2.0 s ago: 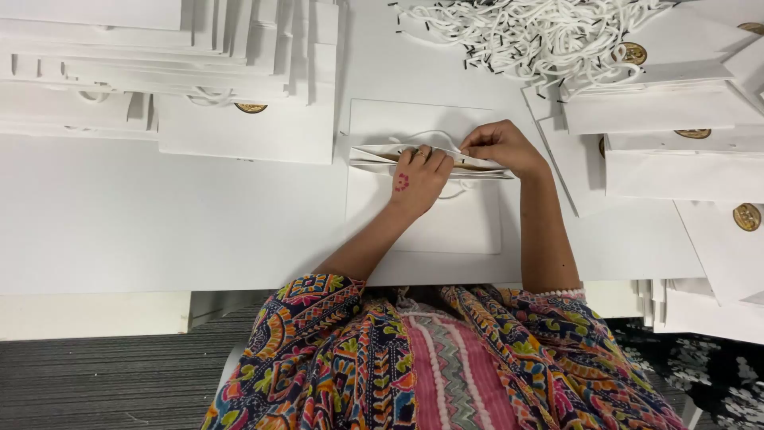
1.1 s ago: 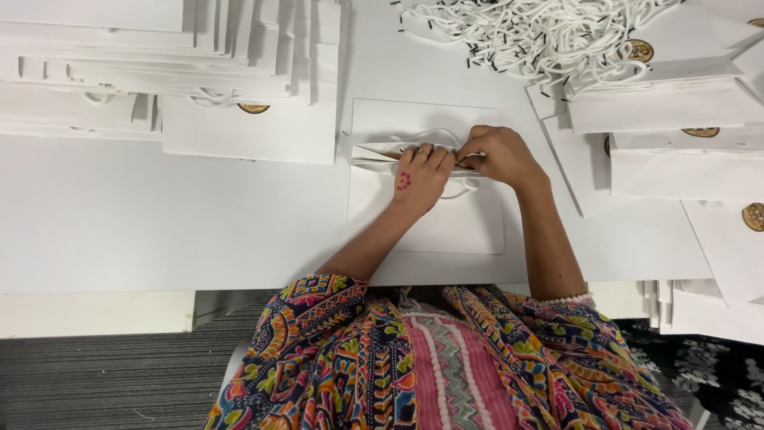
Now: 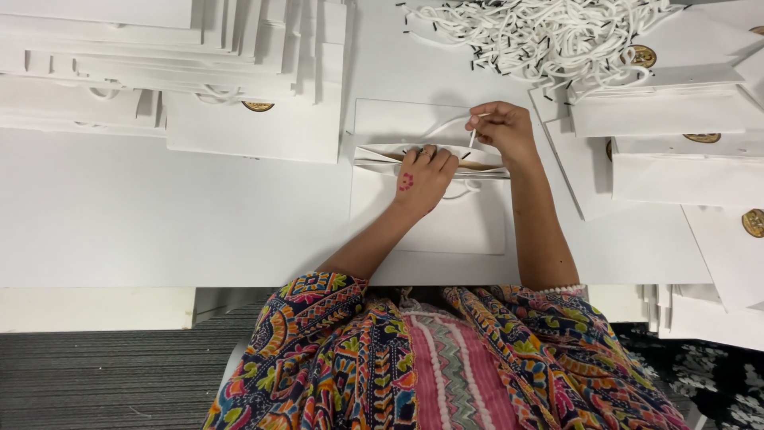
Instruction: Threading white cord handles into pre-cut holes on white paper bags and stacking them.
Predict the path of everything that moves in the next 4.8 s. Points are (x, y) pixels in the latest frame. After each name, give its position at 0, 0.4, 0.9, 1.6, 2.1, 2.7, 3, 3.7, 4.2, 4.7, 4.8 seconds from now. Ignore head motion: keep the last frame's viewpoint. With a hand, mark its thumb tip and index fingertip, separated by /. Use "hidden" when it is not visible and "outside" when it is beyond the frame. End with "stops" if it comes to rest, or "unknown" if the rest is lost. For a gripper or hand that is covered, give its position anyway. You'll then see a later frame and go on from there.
white paper bag with logo: (430, 185) (430, 185) (428, 180) (428, 178) (429, 178) (465, 108) (457, 106) (101, 34) (43, 28) outside outside
white cord handle: (456, 118) (460, 117) (440, 107) (440, 107) (440, 107) (503, 35) (492, 32) hidden hidden hidden hidden
left hand: (445, 165)/(448, 162) (441, 165)/(446, 161) (430, 152)/(445, 136) (440, 157)/(415, 129) (415, 132)/(392, 101) (387, 125)/(343, 104) (409, 135)/(393, 121) (77, 10)/(27, 24) (97, 2)/outside (144, 9)/(39, 17) (235, 34)/(141, 18)
right hand: (472, 119)/(473, 113) (484, 113)/(494, 105) (511, 93)/(518, 91) (478, 152)/(495, 119) (479, 147)/(495, 119) (533, 126)/(552, 115) (524, 126)/(543, 117) (519, 127)/(527, 111) (509, 130)/(525, 113) stops

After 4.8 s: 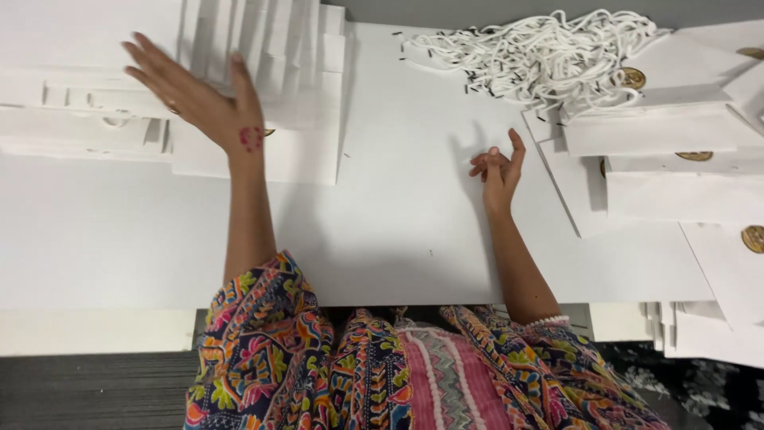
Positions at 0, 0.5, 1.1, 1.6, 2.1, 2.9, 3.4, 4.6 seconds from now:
white paper bag with logo: (649, 112) (649, 112) (654, 112) (707, 70) (741, 63) (470, 172) (438, 180) (437, 182)
left hand: (233, 57)/(144, 44) (473, 192)/(464, 161) (475, 206)/(477, 180) (476, 207)/(477, 183) (475, 207)/(475, 185) (418, 180)/(395, 128) (425, 166)/(398, 130) (421, 164)/(401, 141)
right hand: (492, 146)/(510, 130) (529, 144)/(554, 130) (623, 101)/(646, 92) (688, 82)/(703, 70) outside (465, 142)/(459, 131) (462, 128)/(461, 119) (650, 110)/(645, 121)

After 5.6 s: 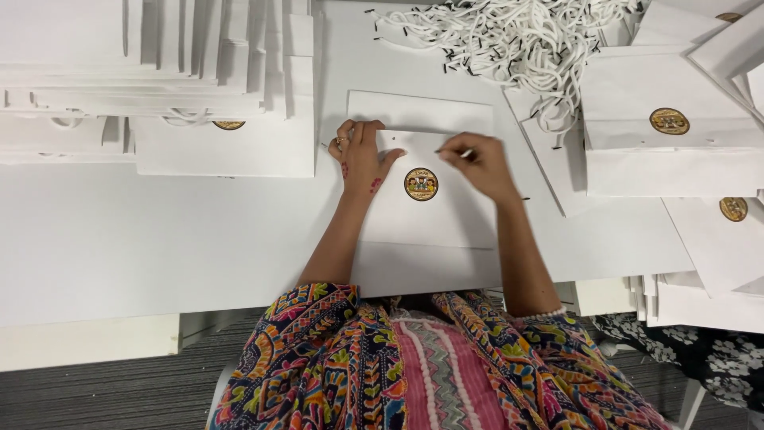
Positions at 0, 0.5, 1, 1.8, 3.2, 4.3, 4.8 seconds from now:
white cord handle: (483, 174) (455, 168) (454, 168) (452, 168) (441, 164) (437, 165) (424, 185)
left hand: (407, 153)/(383, 128) (374, 153)/(381, 127) (376, 151)/(383, 129) (380, 139)/(382, 134) (390, 144)/(388, 137) stops
right hand: (441, 154)/(442, 152) (403, 150)/(404, 144) (399, 146)/(400, 144) (395, 147)/(395, 146) (400, 125)/(400, 125) (411, 149)/(421, 141) (399, 199)/(406, 193)

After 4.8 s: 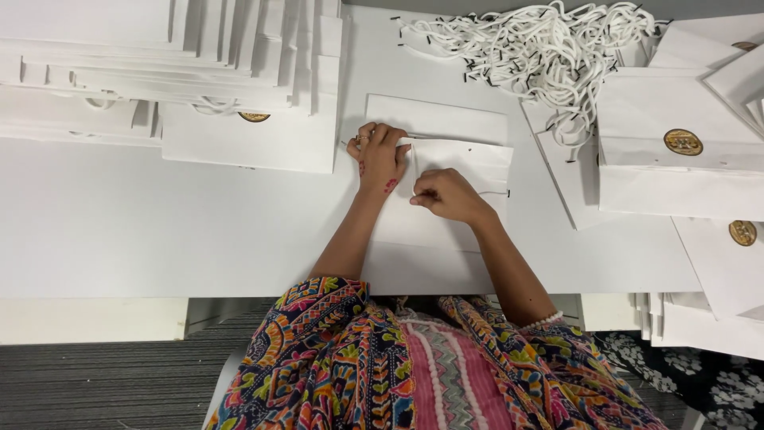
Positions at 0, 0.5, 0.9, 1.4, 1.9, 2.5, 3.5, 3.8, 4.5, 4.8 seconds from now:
white cord handle: (439, 191) (438, 186) (438, 187) (446, 177) (450, 184) (453, 189) (458, 184) (454, 183) stops
left hand: (405, 147)/(405, 138) (399, 148)/(405, 132) (423, 144)/(410, 132) (454, 172)/(447, 142) (454, 185)/(449, 144) (455, 188)/(448, 144) (458, 193)/(450, 154) (456, 194)/(450, 152) (459, 193)/(448, 150) (465, 193)/(450, 148)
right hand: (414, 202)/(422, 197) (500, 162)/(503, 158) (483, 228)/(488, 216) (476, 183)/(480, 175) (481, 159)/(482, 157) (477, 156)/(481, 161) (467, 166)/(474, 153) (478, 147)/(476, 150) (478, 134)/(478, 144) (477, 159)/(480, 141)

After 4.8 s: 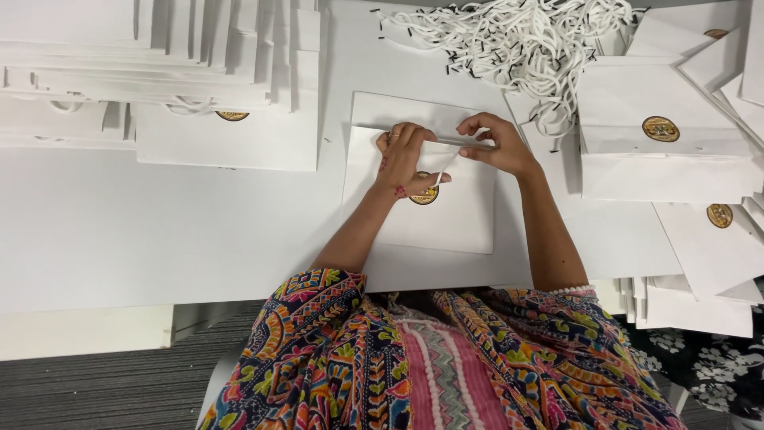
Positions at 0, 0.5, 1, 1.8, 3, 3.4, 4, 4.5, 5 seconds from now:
white cord handle: (436, 180) (428, 168) (413, 178) (415, 177) (419, 188) (419, 189) (416, 191) stops
white cord handle: hidden hidden hidden (418, 66) (422, 109) (422, 110) (416, 108) (409, 111) (407, 113)
left hand: (449, 185)/(433, 139) (403, 149)/(410, 117) (383, 159)/(382, 141) (372, 154)/(374, 151) (391, 140)/(389, 125) (384, 150)/(392, 140) (391, 144)/(380, 155) (382, 157)/(380, 146) (382, 157)/(380, 145)
right hand: (461, 150)/(463, 132) (459, 175)/(459, 134) (454, 160)/(462, 143) (396, 82)/(392, 64) (428, 129)/(424, 126) (432, 117)/(429, 117) (415, 133)/(407, 132) (404, 132)/(398, 130) (401, 135)/(395, 124)

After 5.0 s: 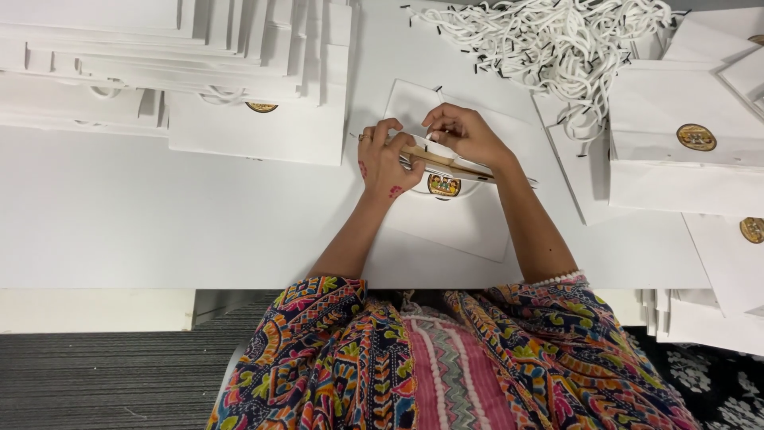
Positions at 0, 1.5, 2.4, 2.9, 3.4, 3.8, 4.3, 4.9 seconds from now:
white cord handle: (442, 197) (441, 196) (442, 202) (443, 201) (444, 202) (444, 200) (452, 194) (462, 186)
left hand: (411, 158)/(410, 146) (413, 149)/(413, 149) (411, 162)/(409, 157) (413, 161)/(412, 155) (413, 163)/(412, 152) (425, 158)/(423, 148) (459, 176)/(460, 153) (451, 173)/(455, 164)
right hand: (432, 137)/(426, 125) (437, 126)/(431, 123) (490, 97)/(494, 85) (496, 123)/(496, 116) (488, 128)/(497, 116) (491, 131)/(492, 132) (490, 130)/(495, 130) (501, 157)/(495, 153)

